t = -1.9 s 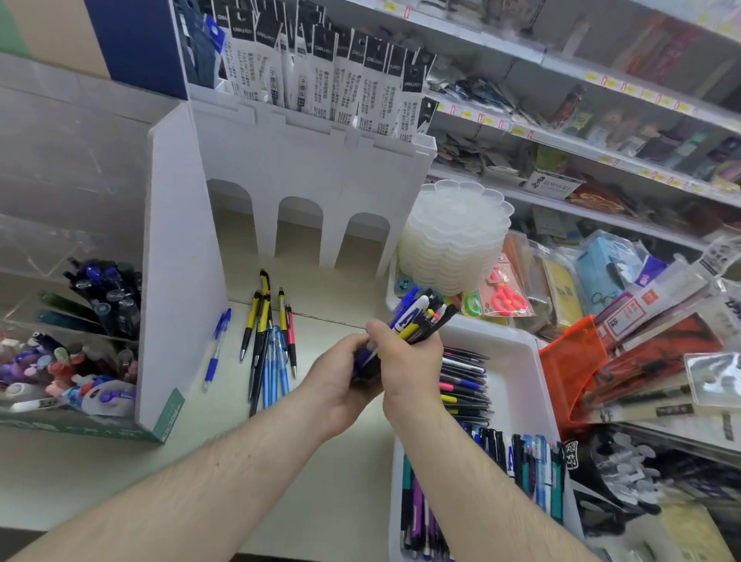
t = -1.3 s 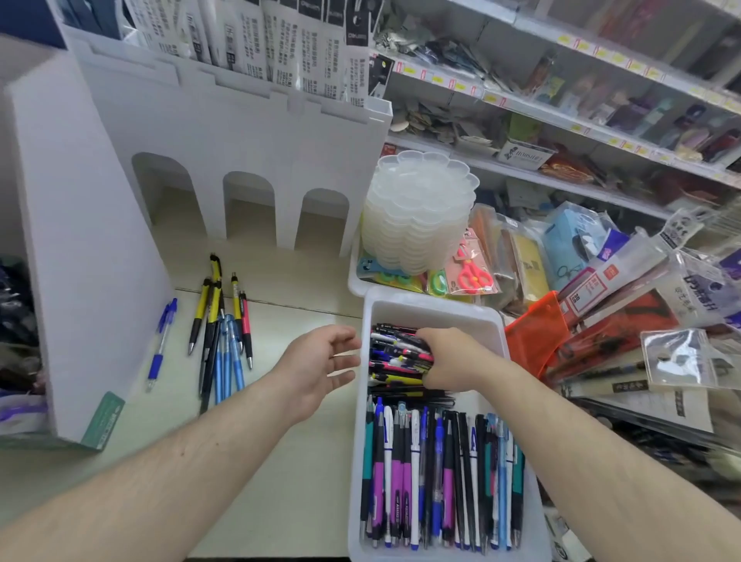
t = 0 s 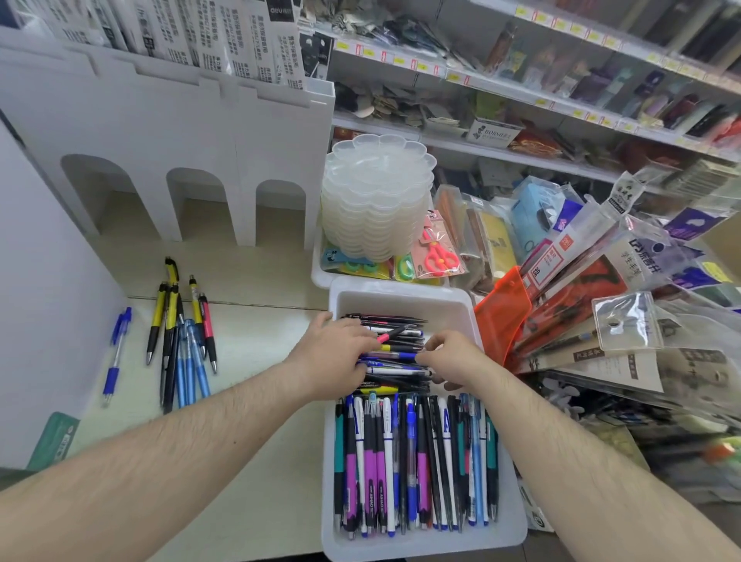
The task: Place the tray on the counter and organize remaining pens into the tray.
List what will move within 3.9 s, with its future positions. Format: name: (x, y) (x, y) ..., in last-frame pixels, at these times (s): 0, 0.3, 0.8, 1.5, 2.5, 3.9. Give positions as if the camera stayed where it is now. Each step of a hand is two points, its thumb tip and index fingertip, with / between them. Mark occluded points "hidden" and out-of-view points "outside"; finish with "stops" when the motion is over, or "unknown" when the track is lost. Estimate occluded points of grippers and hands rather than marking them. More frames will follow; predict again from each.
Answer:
bunch of yellow, black and blue pens: (179, 334) (179, 334) (179, 334) (178, 347) (198, 356) (237, 310)
blue and clear pen: (117, 353) (117, 353) (117, 353) (129, 331) hidden hidden
yellow and black pen: hidden hidden hidden hidden (161, 295) (165, 281)
left hand: (367, 359)/(383, 341) (350, 357)/(383, 358) (336, 344)/(360, 341) (160, 371)/(151, 330) (152, 399)/(145, 363) (210, 346)/(239, 359)
right hand: (420, 354)/(426, 353) (424, 348)/(408, 338) (419, 338)/(409, 335) (196, 354)/(223, 336) (183, 358)/(195, 337) (217, 307)/(231, 292)

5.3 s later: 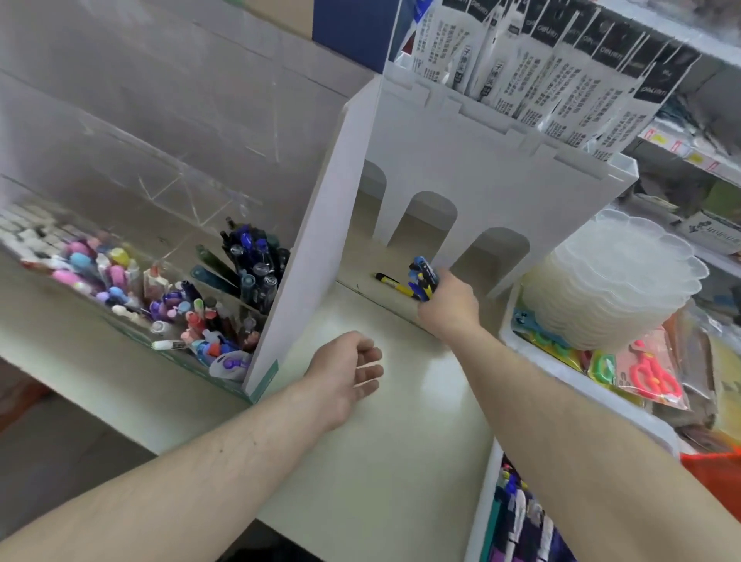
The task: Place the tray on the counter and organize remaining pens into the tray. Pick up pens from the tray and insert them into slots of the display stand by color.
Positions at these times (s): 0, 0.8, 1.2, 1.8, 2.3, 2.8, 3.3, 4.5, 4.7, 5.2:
white plastic tray: (567, 481) (567, 481) (567, 481) (567, 481) (567, 481) (598, 543) (592, 546) (416, 453) (395, 441) (382, 436)
bunch of yellow, black and blue pens: (425, 282) (475, 389) (584, 408) (546, 420) (556, 427) (387, 329) stops
yellow and black pen: (398, 286) (471, 376) hidden hidden hidden hidden hidden hidden hidden hidden
left hand: (370, 346)/(375, 347) (434, 365)/(439, 368) (514, 370)/(527, 372) (572, 424)/(571, 391) (561, 439)/(585, 408) (540, 401)/(526, 369) (512, 449)/(518, 475) (364, 376)/(353, 332) (344, 401)/(341, 352) (294, 444)/(295, 397)
right hand: (428, 302)/(426, 284) (461, 386)/(469, 384) (605, 441)/(602, 420) (581, 453)/(590, 419) (605, 454)/(599, 466) (718, 538)/(696, 537) outside (513, 519)/(483, 507) (481, 495)/(463, 489) (455, 479)/(433, 465)

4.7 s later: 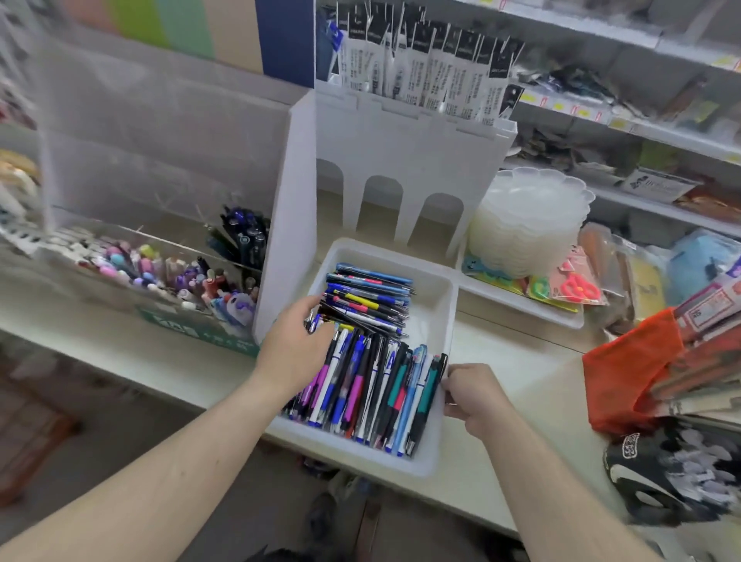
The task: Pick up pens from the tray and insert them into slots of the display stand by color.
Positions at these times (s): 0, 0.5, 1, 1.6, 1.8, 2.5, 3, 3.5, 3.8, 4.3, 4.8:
white plastic tray: (370, 348) (361, 342) (340, 323) stops
bunch of mixed-color pens: hidden hidden (356, 386) (346, 377) (350, 373) (359, 368) (345, 345) (257, 287) (203, 258) (119, 196) (78, 170)
left hand: (327, 320)/(321, 292) (295, 355)/(292, 327) (265, 367)/(279, 362) (248, 363)/(260, 365) (271, 355)/(282, 359) (293, 350)/(303, 353) (303, 367)/(319, 346) (232, 361)/(273, 338) (173, 334)/(230, 310) (119, 270)/(151, 246) (96, 242)/(107, 215)
right hand: (451, 391)/(434, 386) (428, 381)/(409, 375) (345, 350)/(425, 369) (320, 362)/(408, 367) (324, 365)/(387, 367) (347, 364)/(383, 355) (327, 333)/(336, 326) (227, 290)/(251, 253) (178, 261)/(200, 226) (83, 198)/(138, 152) (55, 90)/(58, 88)

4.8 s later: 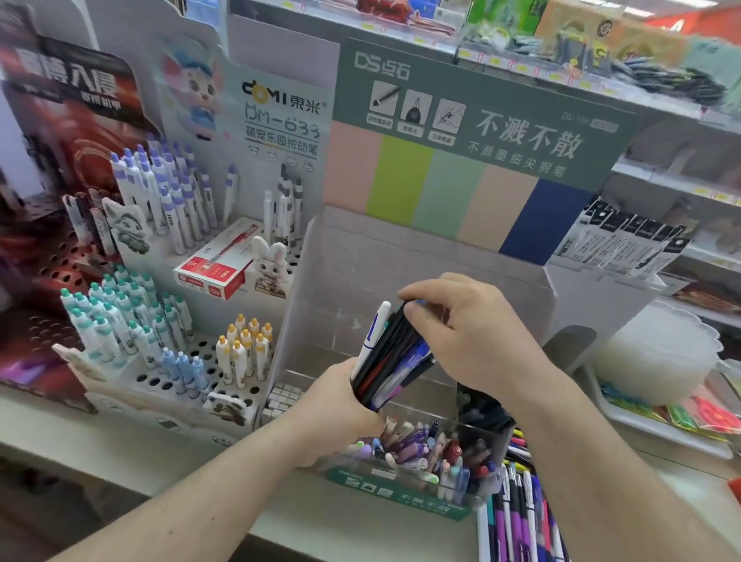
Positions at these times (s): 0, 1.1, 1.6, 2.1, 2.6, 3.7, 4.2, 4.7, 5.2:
bunch of mixed-color pens: (388, 359) (357, 335) (286, 330) (271, 327) (269, 323) (286, 323) (270, 313) (262, 307) (262, 312)
pair of black pens: (399, 336) (378, 308) (389, 268) (337, 292) (333, 300) stops
slim black pen: hidden hidden (309, 340) (295, 334) (294, 332) (320, 333) (363, 323) (380, 263) (330, 286)
left hand: (376, 424)/(387, 395) (354, 391)/(354, 358) (295, 393)/(290, 362) (283, 391)/(281, 359) (284, 390)/(279, 358) (316, 396)/(311, 371) (308, 352)/(313, 339) (301, 343)/(306, 331) (293, 365)/(302, 351)
right hand: (410, 300)/(396, 292) (422, 267)/(417, 271) (442, 254)/(437, 250) (359, 276)/(358, 281) (338, 304)/(344, 282) (330, 317)/(336, 287) (412, 305)/(423, 278) (426, 262)/(435, 247) (347, 271)/(339, 308)

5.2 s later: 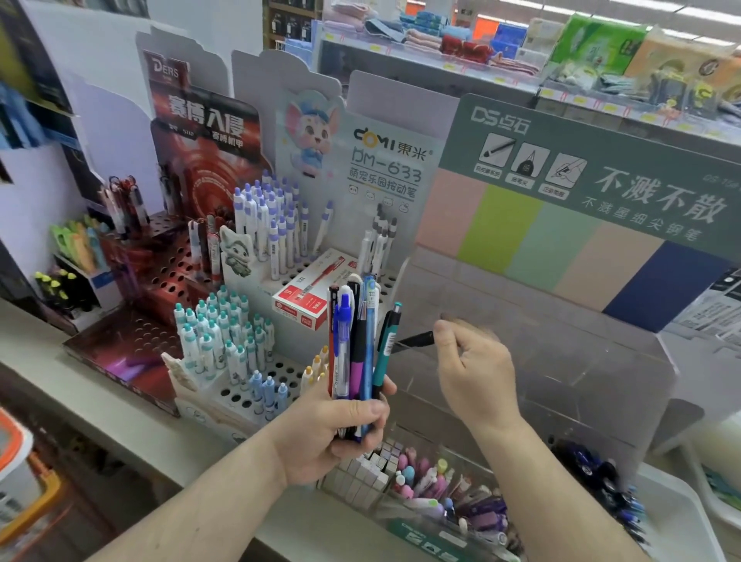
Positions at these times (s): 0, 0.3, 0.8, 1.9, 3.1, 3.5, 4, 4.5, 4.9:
bunch of mixed-color pens: (359, 353) (377, 364) (396, 372) (434, 420) (470, 453) (497, 463) (532, 481) stops
slim black pen: (431, 336) hidden hidden hidden (423, 356) stops
light blue pen: (369, 342) (392, 353) (450, 388) (548, 450) hidden hidden (557, 524) stops
left hand: (391, 416)/(392, 397) (403, 435)/(406, 418) (431, 429)/(430, 418) (485, 489)/(481, 465) (510, 522)/(515, 501) (537, 556)/(530, 528) outside/(535, 539) outside/(551, 533) (555, 560)/(548, 525)
right hand: (441, 318)/(432, 357) (450, 317)/(442, 301) (461, 338)/(474, 317) (554, 426)/(561, 399) (447, 457)/(442, 454) (552, 404)/(539, 375) (562, 423)/(561, 421) (587, 431)/(574, 422) (583, 443)/(578, 434)

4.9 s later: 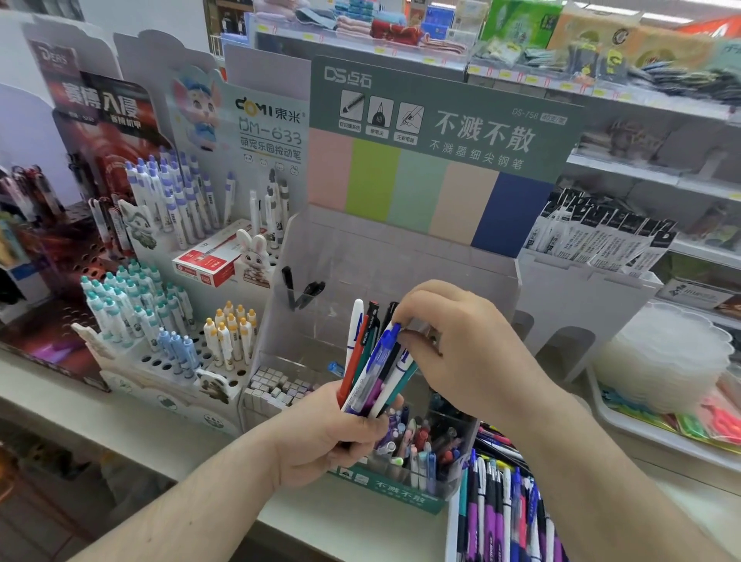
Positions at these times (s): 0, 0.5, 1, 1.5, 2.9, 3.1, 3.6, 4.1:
bunch of mixed-color pens: (373, 369) (379, 382) (381, 387) (380, 406) (314, 326) (306, 321) (303, 334) (308, 335)
pair of white pens: (391, 385) (403, 391) (412, 389) (414, 388) (413, 346) (428, 319) (392, 310) (387, 318)
left hand: (393, 433)/(399, 413) (396, 454)/(405, 427) (403, 462)/(400, 439) (410, 413)/(417, 448) (349, 344)/(360, 336) (339, 342)/(348, 338) (333, 360)/(344, 356) (333, 376)/(345, 375)
right hand: (402, 332)/(393, 324) (403, 350)/(402, 356) (379, 360)/(409, 353) (378, 354)/(422, 343) (450, 338)/(447, 330) (465, 308)/(468, 299) (398, 294)/(401, 290) (402, 317)/(405, 327)

